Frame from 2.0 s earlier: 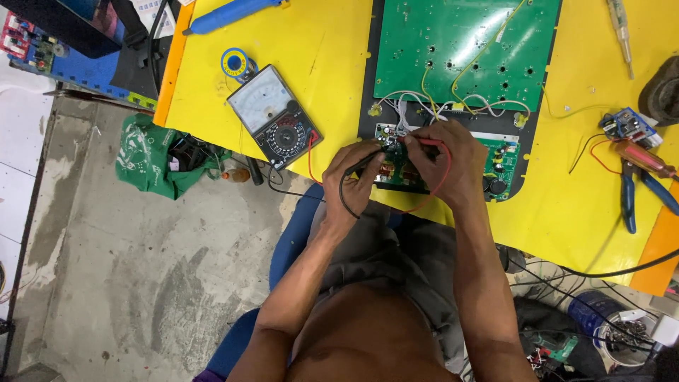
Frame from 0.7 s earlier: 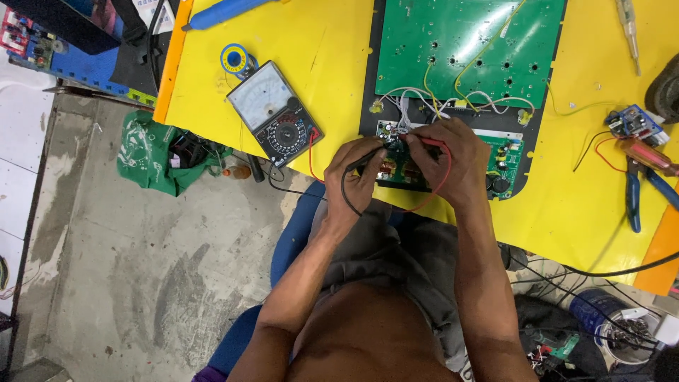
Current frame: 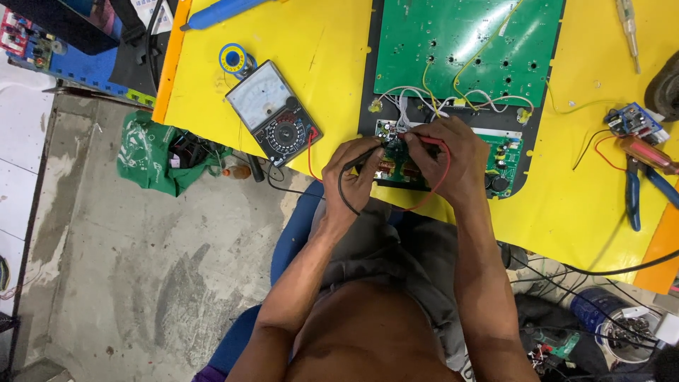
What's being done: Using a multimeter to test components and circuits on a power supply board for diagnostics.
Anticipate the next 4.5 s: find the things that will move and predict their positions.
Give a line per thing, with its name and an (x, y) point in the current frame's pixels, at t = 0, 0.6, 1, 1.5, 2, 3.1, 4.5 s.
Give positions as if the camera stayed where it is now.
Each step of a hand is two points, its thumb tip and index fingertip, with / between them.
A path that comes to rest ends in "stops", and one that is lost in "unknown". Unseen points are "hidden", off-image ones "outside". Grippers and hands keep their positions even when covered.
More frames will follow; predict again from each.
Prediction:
black multimeter probe: (366, 155) (366, 154) (366, 154) (365, 154) (364, 154) (371, 178) (309, 78)
red multimeter probe: (422, 139) (423, 138) (422, 138) (421, 139) (420, 139) (406, 184) (343, 101)
red-handled screwdriver: (655, 158) (655, 158) (655, 158) (655, 158) (655, 158) (655, 158) (605, 219)
left hand: (378, 148)/(380, 137) (386, 156)/(375, 135) (384, 152)/(376, 135) (384, 153)/(377, 134) (382, 155)/(374, 136) (381, 175)/(386, 152) (398, 172)/(392, 155)
right hand: (407, 133)/(411, 130) (407, 132)/(412, 130) (405, 134)/(410, 131) (403, 135)/(409, 132) (403, 135)/(409, 130) (397, 177)/(399, 159) (593, 208)/(662, 223)

